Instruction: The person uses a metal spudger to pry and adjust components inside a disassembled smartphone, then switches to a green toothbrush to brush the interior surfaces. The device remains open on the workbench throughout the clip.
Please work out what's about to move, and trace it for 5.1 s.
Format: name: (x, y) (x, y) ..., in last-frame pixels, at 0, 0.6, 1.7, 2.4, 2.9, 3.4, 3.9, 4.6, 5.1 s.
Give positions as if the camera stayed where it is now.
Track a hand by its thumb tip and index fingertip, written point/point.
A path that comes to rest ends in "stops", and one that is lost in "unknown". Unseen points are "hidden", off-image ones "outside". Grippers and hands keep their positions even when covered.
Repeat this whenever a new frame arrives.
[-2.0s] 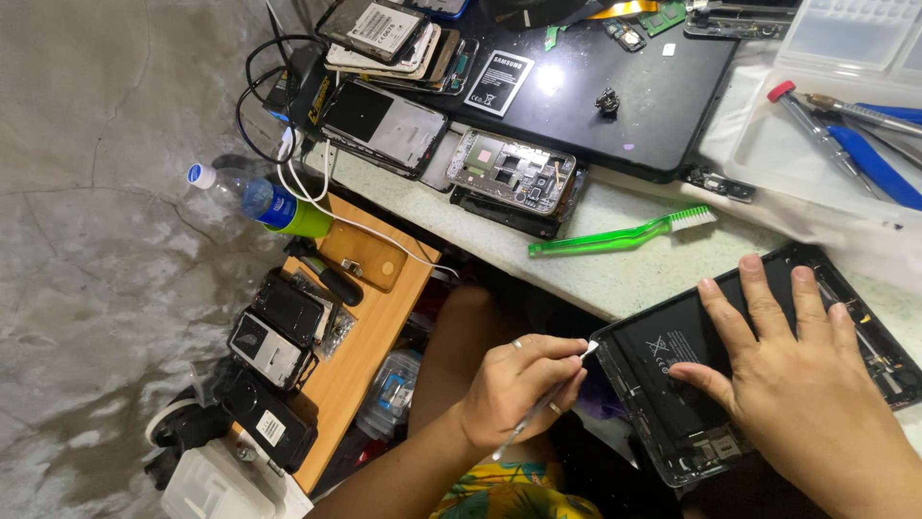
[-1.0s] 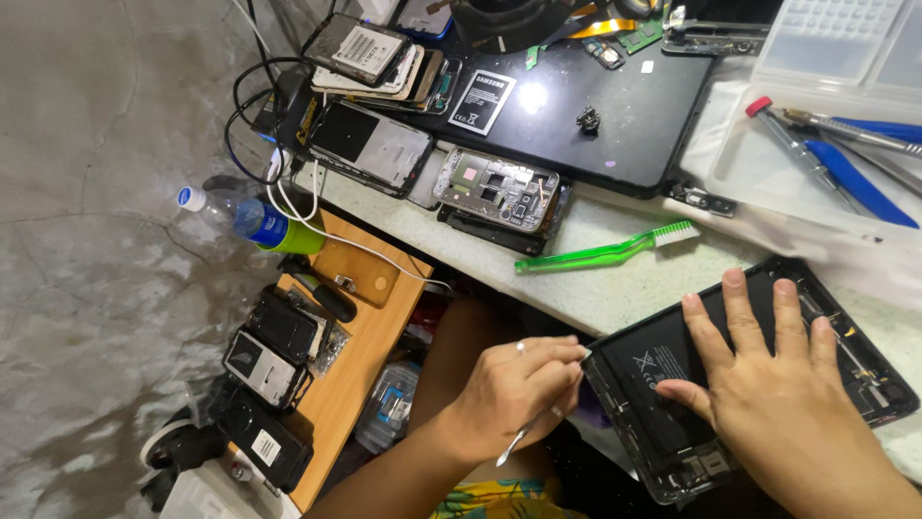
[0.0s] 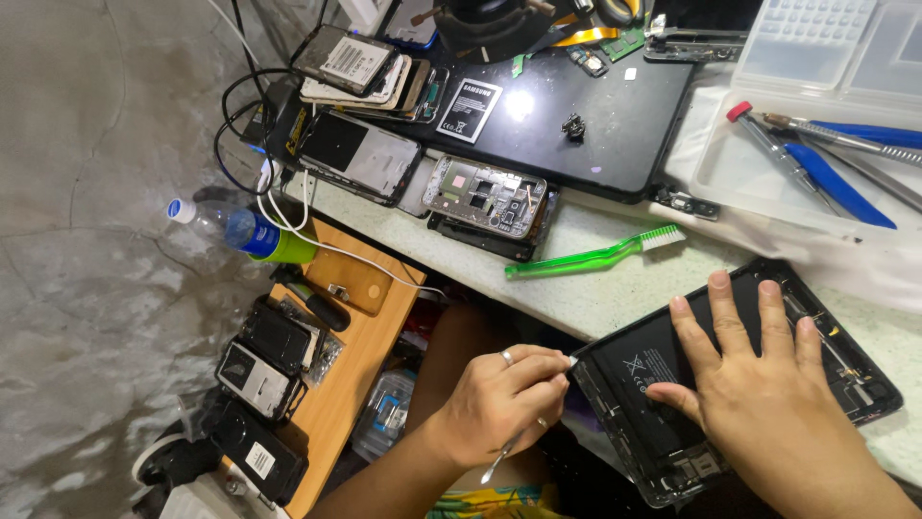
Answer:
thin metal spudger: (527, 421) (544, 413) (540, 419) (542, 410) (542, 410) (533, 410) (546, 406) stops

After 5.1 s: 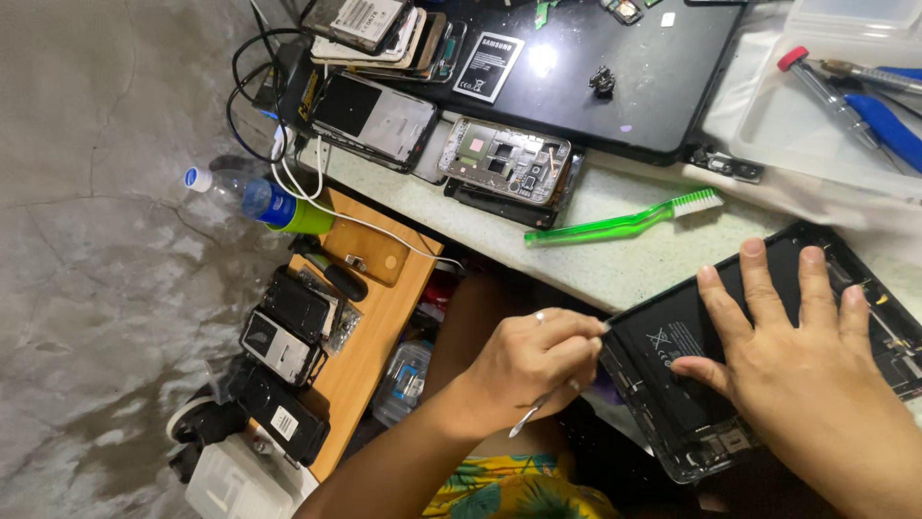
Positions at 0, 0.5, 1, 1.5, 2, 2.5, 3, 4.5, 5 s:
thin metal spudger: (556, 385) (549, 385) (568, 374) (566, 377) (564, 379) (572, 376) (574, 378) (551, 388) (548, 398)
left hand: (586, 365)/(591, 350) (594, 350)/(585, 350) (599, 361)/(596, 353) (600, 349)/(599, 344) (607, 340)/(594, 344) (613, 340)/(604, 342) (604, 349)/(599, 347) (583, 365)/(579, 360) (590, 361)/(576, 366)

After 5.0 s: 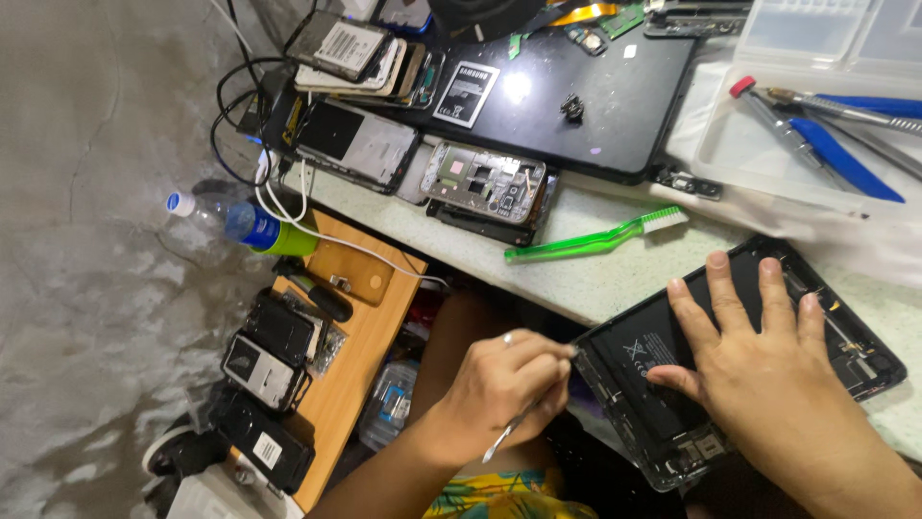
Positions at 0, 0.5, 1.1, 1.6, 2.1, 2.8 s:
thin metal spudger: (527, 408) (531, 407) (534, 393) (558, 379) (577, 371) (564, 376)
left hand: (566, 371)/(552, 376) (562, 379)/(555, 373) (579, 353)/(566, 357) (598, 344)/(589, 348) (612, 338)/(603, 340) (601, 344)/(592, 346)

